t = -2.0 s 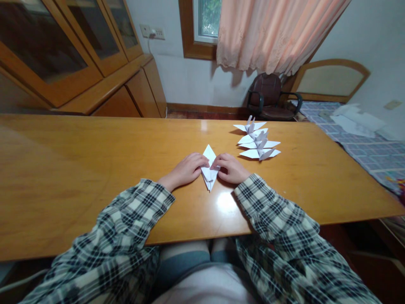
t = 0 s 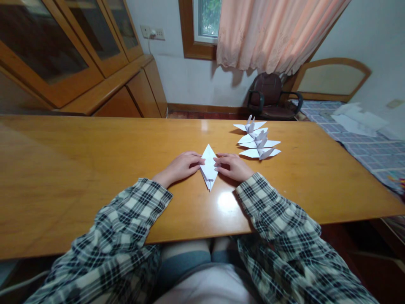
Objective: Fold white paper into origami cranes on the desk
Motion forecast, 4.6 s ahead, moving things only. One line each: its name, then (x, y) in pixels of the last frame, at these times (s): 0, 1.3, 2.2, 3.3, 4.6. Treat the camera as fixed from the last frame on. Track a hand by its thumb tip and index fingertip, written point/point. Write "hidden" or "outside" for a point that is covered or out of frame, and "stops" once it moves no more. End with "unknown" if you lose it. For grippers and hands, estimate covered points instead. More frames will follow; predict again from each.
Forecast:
left hand: (201, 165)/(205, 165) (201, 160)/(201, 160) (204, 163)/(210, 158) (208, 171)/(212, 158) (214, 178)/(214, 161)
right hand: (216, 169)/(214, 167) (216, 159)/(219, 162) (215, 161)/(218, 161) (211, 162)/(215, 160) (211, 174)/(218, 159)

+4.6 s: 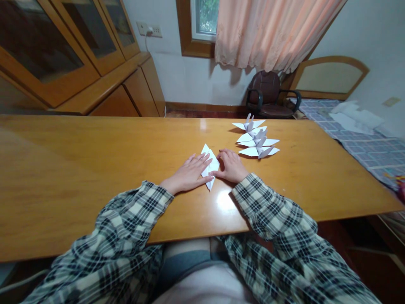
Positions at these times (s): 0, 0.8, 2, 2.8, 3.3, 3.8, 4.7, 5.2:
left hand: (213, 178)/(213, 160) (207, 181)/(216, 166) (216, 195)/(220, 173) (208, 174)/(215, 171) (204, 169)/(211, 167) (205, 168)/(208, 162) (208, 165)/(205, 166) (206, 161)/(203, 165)
right hand: (210, 173)/(217, 158) (221, 161)/(211, 157) (216, 164)/(206, 158) (222, 160)/(215, 158) (220, 162)/(215, 161) (212, 169)/(210, 166) (212, 164)/(211, 164) (213, 162)/(214, 163)

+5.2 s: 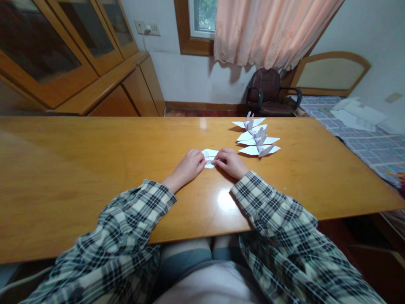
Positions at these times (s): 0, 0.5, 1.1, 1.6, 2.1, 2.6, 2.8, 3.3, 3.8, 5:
left hand: (206, 161)/(203, 165) (206, 161)/(204, 164) (205, 162)/(204, 162) (204, 161)/(203, 158) (206, 161)/(203, 159) (204, 162)/(203, 160) (202, 162)/(203, 160) (197, 163)/(202, 161) (205, 154)/(204, 147) (205, 153)/(206, 151)
right hand: (213, 161)/(214, 162) (212, 158)/(214, 159) (213, 158)/(213, 158) (211, 159)/(212, 158) (208, 160)/(211, 157) (211, 159)/(211, 157) (211, 159)/(211, 157) (212, 158)/(211, 158) (214, 157)/(211, 158) (212, 152)/(210, 151)

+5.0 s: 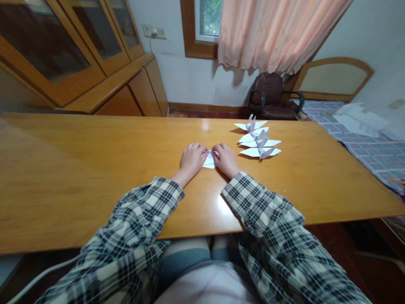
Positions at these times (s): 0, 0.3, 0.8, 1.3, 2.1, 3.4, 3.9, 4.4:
left hand: (207, 154)/(208, 152) (207, 154)/(209, 154) (205, 158)/(209, 157) (205, 162)/(210, 158) (206, 165)/(211, 157) stops

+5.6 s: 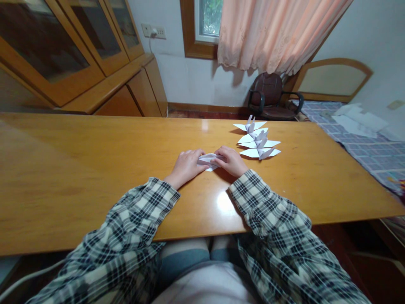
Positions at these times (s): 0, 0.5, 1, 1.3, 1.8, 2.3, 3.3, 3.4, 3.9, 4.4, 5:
left hand: (208, 165)/(204, 157) (196, 156)/(203, 153) (202, 158)/(204, 159) (201, 169)/(209, 164) (208, 170)/(204, 165) (206, 165)/(203, 165) stops
right hand: (212, 159)/(213, 158) (217, 158)/(213, 159) (216, 163)/(211, 162) (215, 165)/(210, 164) (212, 169)/(212, 167) (214, 163)/(213, 165) (220, 165)/(218, 164) (219, 165)/(218, 164) (210, 157)/(210, 153) (212, 156)/(210, 154) (215, 158)/(212, 159)

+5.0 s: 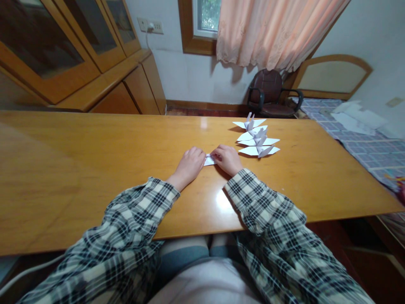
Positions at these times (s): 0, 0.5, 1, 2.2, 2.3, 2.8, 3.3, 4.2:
partly folded white paper: (208, 160) (208, 159) (208, 159) (208, 156) (208, 155) (208, 143) (210, 144) (212, 146)
left hand: (205, 160)/(205, 160) (203, 163)/(207, 157) (200, 164)/(205, 156) (207, 165)/(200, 155) (206, 164)/(200, 155) (210, 155)/(203, 151) (213, 158)/(207, 151) (207, 152)/(209, 150)
right hand: (214, 156)/(211, 157) (212, 159)/(211, 158) (213, 160)/(214, 156) (222, 150)/(220, 149) (221, 148)/(221, 149) (211, 151)/(213, 159) (211, 151)/(217, 157) (211, 154)/(216, 161)

